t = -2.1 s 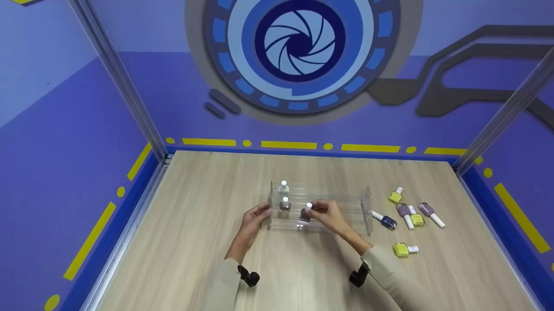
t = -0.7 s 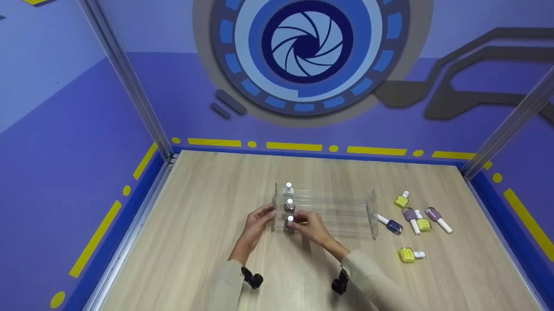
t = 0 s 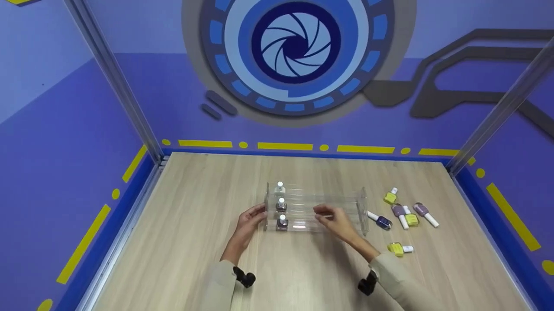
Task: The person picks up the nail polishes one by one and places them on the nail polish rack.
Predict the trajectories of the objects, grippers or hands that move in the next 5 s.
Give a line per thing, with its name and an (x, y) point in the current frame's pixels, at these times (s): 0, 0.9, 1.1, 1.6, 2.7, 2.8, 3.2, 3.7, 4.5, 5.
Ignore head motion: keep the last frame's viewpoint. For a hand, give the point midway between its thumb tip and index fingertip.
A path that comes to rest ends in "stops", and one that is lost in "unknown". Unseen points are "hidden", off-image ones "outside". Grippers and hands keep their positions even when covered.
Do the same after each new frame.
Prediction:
yellow nail polish bottle: (399, 250) (399, 250) (399, 250) (399, 250) (398, 250) (399, 250) (402, 249) (406, 244) (400, 234) (390, 223)
right hand: (317, 216) (401, 222) (413, 232) (422, 254) (404, 251) (404, 250) (407, 245) (412, 238) (404, 233) (395, 221)

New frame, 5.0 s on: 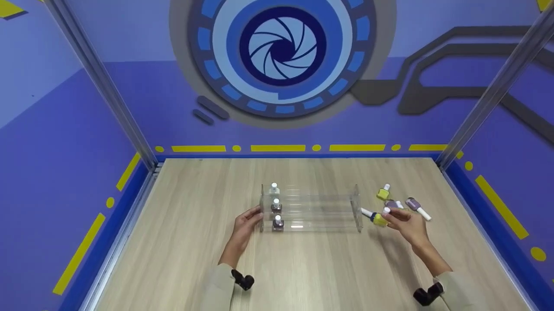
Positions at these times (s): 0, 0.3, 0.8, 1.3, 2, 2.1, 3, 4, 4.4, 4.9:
yellow nail polish bottle: (382, 218) (373, 211) (354, 204) (341, 197) (329, 185) (326, 185) (315, 190) stops
right hand: (388, 216) (379, 208) (359, 202) (346, 196) (332, 184) (330, 183) (319, 189) (350, 180) (381, 179) (405, 197)

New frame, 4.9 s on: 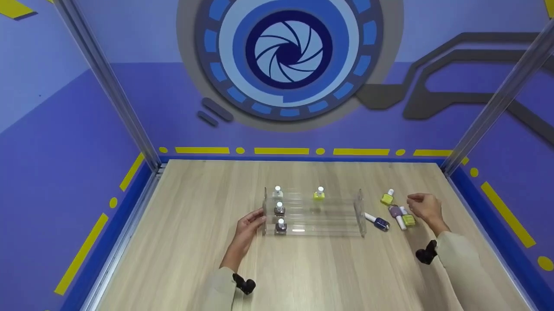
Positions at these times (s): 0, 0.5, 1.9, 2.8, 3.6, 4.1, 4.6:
yellow nail polish bottle: (408, 219) (406, 217) (415, 221) (414, 210) (391, 205) (380, 206) (364, 208)
right hand: (410, 202) (409, 211) (422, 219) (423, 208) (399, 202) (387, 203) (371, 206)

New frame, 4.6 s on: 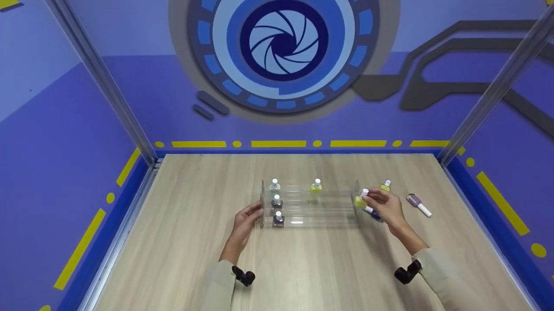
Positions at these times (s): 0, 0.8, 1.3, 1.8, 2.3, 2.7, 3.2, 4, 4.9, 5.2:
yellow nail polish bottle: (361, 200) (326, 201) (319, 198) (318, 202) stops
right hand: (367, 198) (332, 200) (324, 197) (323, 201) (325, 200) (354, 194) (396, 187) (396, 190) (389, 191) (389, 190)

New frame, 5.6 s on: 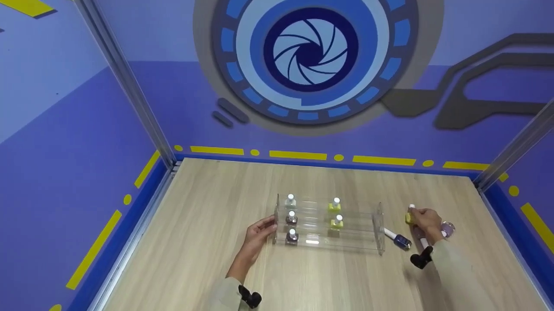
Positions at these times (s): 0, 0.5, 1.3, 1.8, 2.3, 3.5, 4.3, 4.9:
yellow nail polish bottle: (410, 215) (412, 215) (420, 217) (422, 217) (421, 216) (389, 218) (366, 227) (351, 232)
right hand: (416, 215) (420, 213) (426, 216) (430, 215) (424, 211) (393, 217) (369, 227) (355, 230)

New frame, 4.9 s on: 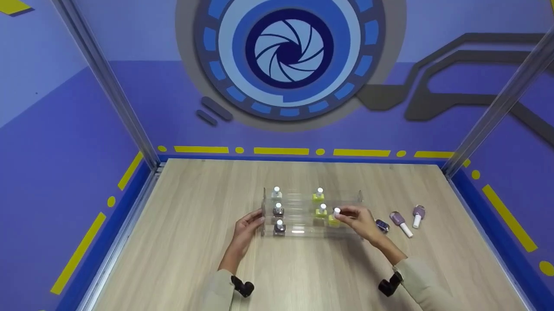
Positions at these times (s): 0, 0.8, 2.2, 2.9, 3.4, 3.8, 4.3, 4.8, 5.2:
yellow nail polish bottle: (334, 219) (322, 225) (317, 229) stops
right hand: (338, 217) (326, 224) (329, 225) (397, 198) (418, 209) (417, 218) (417, 225) (422, 223) (423, 222)

